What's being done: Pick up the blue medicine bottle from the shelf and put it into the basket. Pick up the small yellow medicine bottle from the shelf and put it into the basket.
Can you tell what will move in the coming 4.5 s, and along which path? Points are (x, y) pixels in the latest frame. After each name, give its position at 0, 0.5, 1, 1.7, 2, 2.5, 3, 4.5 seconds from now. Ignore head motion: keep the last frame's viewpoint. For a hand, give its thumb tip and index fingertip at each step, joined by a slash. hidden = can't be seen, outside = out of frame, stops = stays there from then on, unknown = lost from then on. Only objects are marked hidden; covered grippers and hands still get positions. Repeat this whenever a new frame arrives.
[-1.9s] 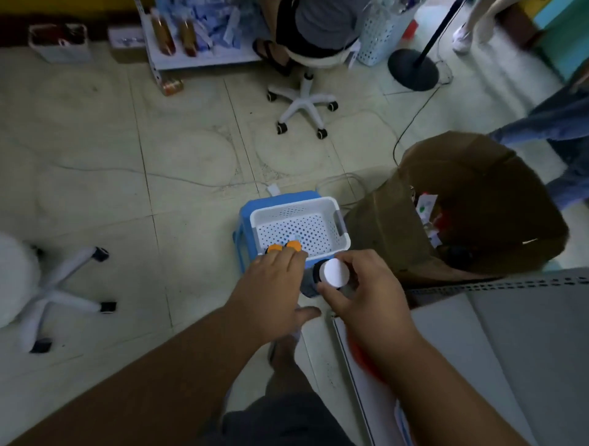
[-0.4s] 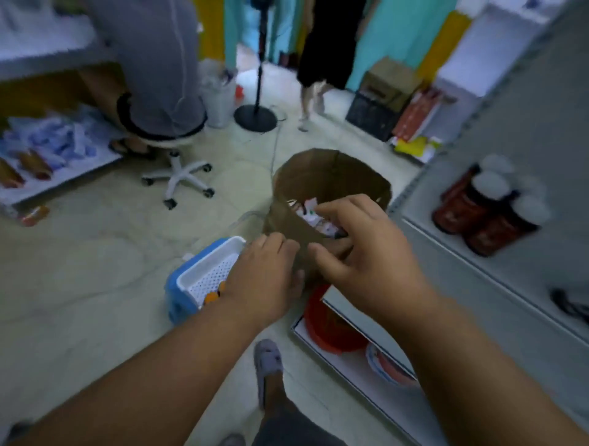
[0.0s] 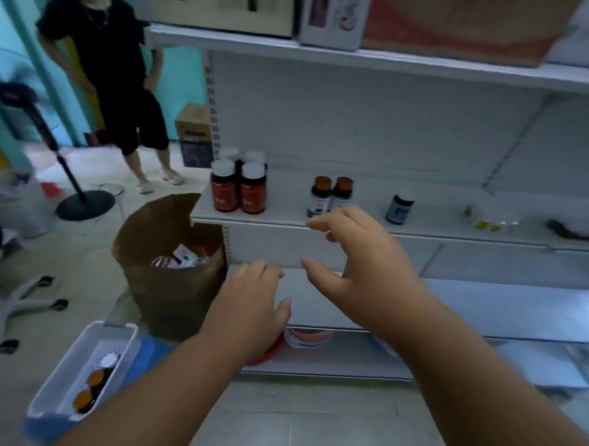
small white bottle with yellow label: hidden (491, 220) (491, 220) (494, 218) (537, 190) (585, 191) (588, 191) (579, 193)
left hand: (295, 291)/(289, 262) (539, 299)/(521, 272) (497, 231)/(481, 214) (493, 245)/(465, 219) (497, 246)/(465, 217) stops
right hand: (302, 259)/(305, 223) outside (531, 217)/(529, 202) (497, 223)/(501, 213) (547, 181)/(536, 179) outside/(555, 179) outside/(565, 183) (586, 183)/(575, 180)

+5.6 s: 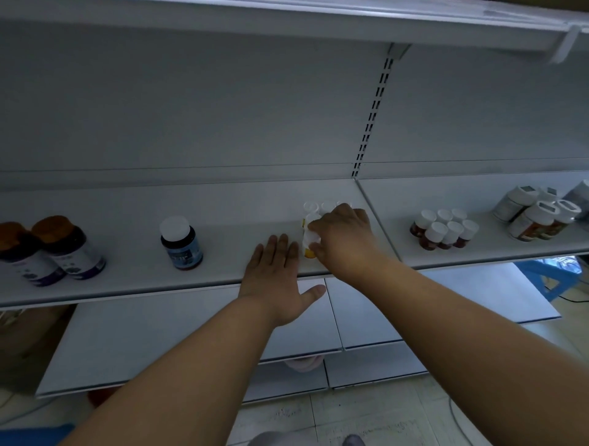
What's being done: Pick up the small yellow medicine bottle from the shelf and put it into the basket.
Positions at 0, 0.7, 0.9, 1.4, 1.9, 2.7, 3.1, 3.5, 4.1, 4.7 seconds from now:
small white bottle with yellow label: hidden (333, 231) (344, 217) (365, 217) (364, 221) (358, 223) (361, 220) (356, 246) (304, 250) outside
left hand: (321, 282)/(293, 238) (321, 282)/(292, 237) (323, 282)/(294, 237) (321, 282)/(293, 237) (321, 282)/(295, 236) (321, 282)/(295, 236) (322, 281)/(293, 237) (321, 282)/(294, 237) (299, 280)/(277, 250) outside
right hand: (311, 240)/(314, 230) (335, 222)/(334, 209) (349, 198)/(341, 192) (371, 189)/(330, 200) (362, 195)/(340, 204) (361, 203)/(341, 207) (349, 229)/(358, 204) (350, 231)/(351, 226) (299, 251)/(303, 237) outside

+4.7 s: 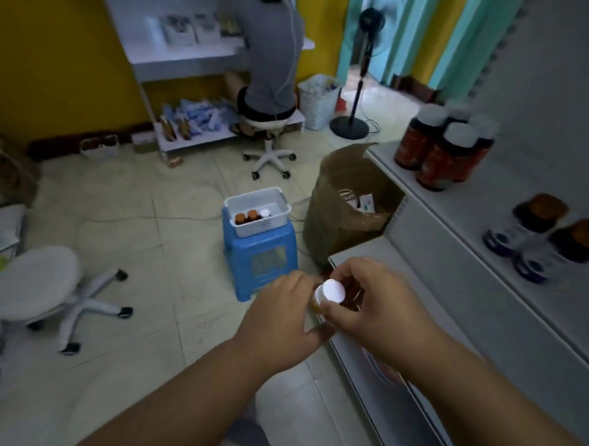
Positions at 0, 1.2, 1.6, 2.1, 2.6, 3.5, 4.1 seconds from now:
small white bottle with yellow label: (328, 295) (239, 202) (235, 210) (229, 202) (229, 202) hidden hidden
left hand: (339, 324)/(328, 290) (235, 209)/(232, 208) (231, 209)/(228, 211) (228, 206)/(226, 204) (232, 172)/(232, 170) outside outside
right hand: (320, 301)/(332, 287) (237, 201)/(240, 198) (234, 207)/(239, 207) (231, 194)/(234, 189) (236, 144)/(244, 140) outside outside

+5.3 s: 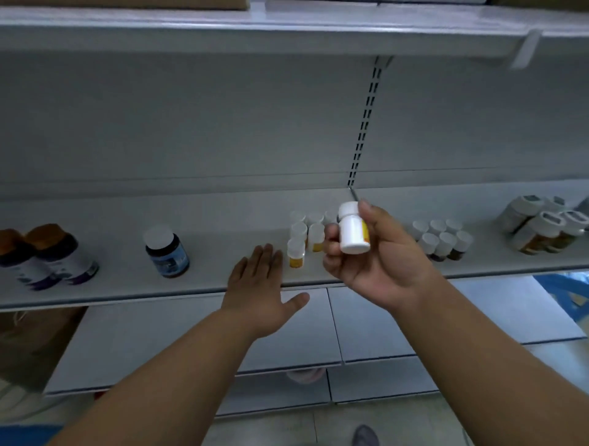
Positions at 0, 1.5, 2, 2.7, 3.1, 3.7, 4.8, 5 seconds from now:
small white bottle with yellow label: (353, 229) (356, 251) (350, 261) (328, 251) (313, 252) stops
small white bottle with yellow label: (334, 233) (334, 233) (334, 233) (334, 233) (334, 233) (334, 233) (353, 235) (357, 239)
right hand: (352, 206)/(334, 219) (350, 231)/(332, 233) (332, 266)/(348, 246) (330, 226)/(327, 243) (317, 250)/(320, 240) (339, 248)/(337, 223) (359, 209)/(318, 224) (356, 206)/(328, 225)

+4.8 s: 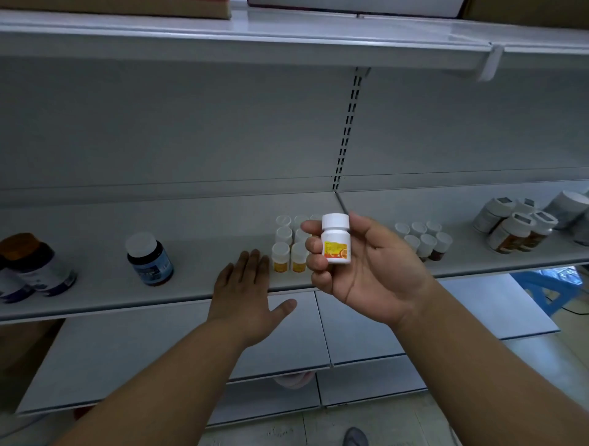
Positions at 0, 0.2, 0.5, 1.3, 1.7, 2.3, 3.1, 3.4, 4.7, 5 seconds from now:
small white bottle with yellow label: (336, 239) (340, 242) (328, 248) (316, 248) (321, 250) (313, 249) outside outside outside outside
left hand: (293, 294)/(264, 250) (295, 295)/(263, 250) (292, 294)/(264, 249) (294, 294)/(264, 251) (294, 295)/(264, 251) (292, 298)/(267, 251) outside outside outside outside
right hand: (341, 213)/(302, 229) (338, 211)/(312, 229) (325, 221)/(303, 234) (315, 239)/(303, 231) (323, 256)/(326, 236) (313, 234)/(283, 244) outside unknown

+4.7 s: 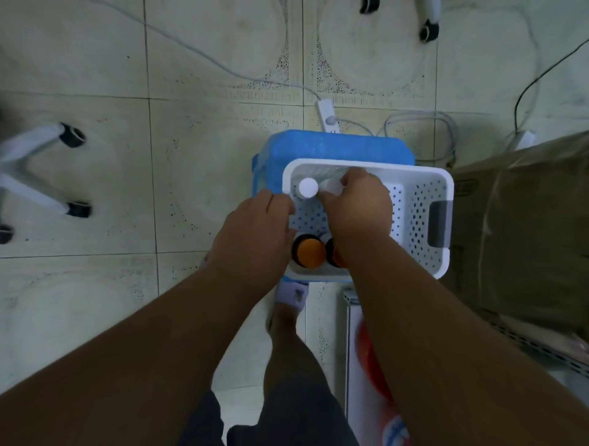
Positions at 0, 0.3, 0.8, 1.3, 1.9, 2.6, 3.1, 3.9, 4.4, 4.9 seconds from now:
right hand: (326, 185)/(343, 181) (331, 197)/(349, 181) unknown

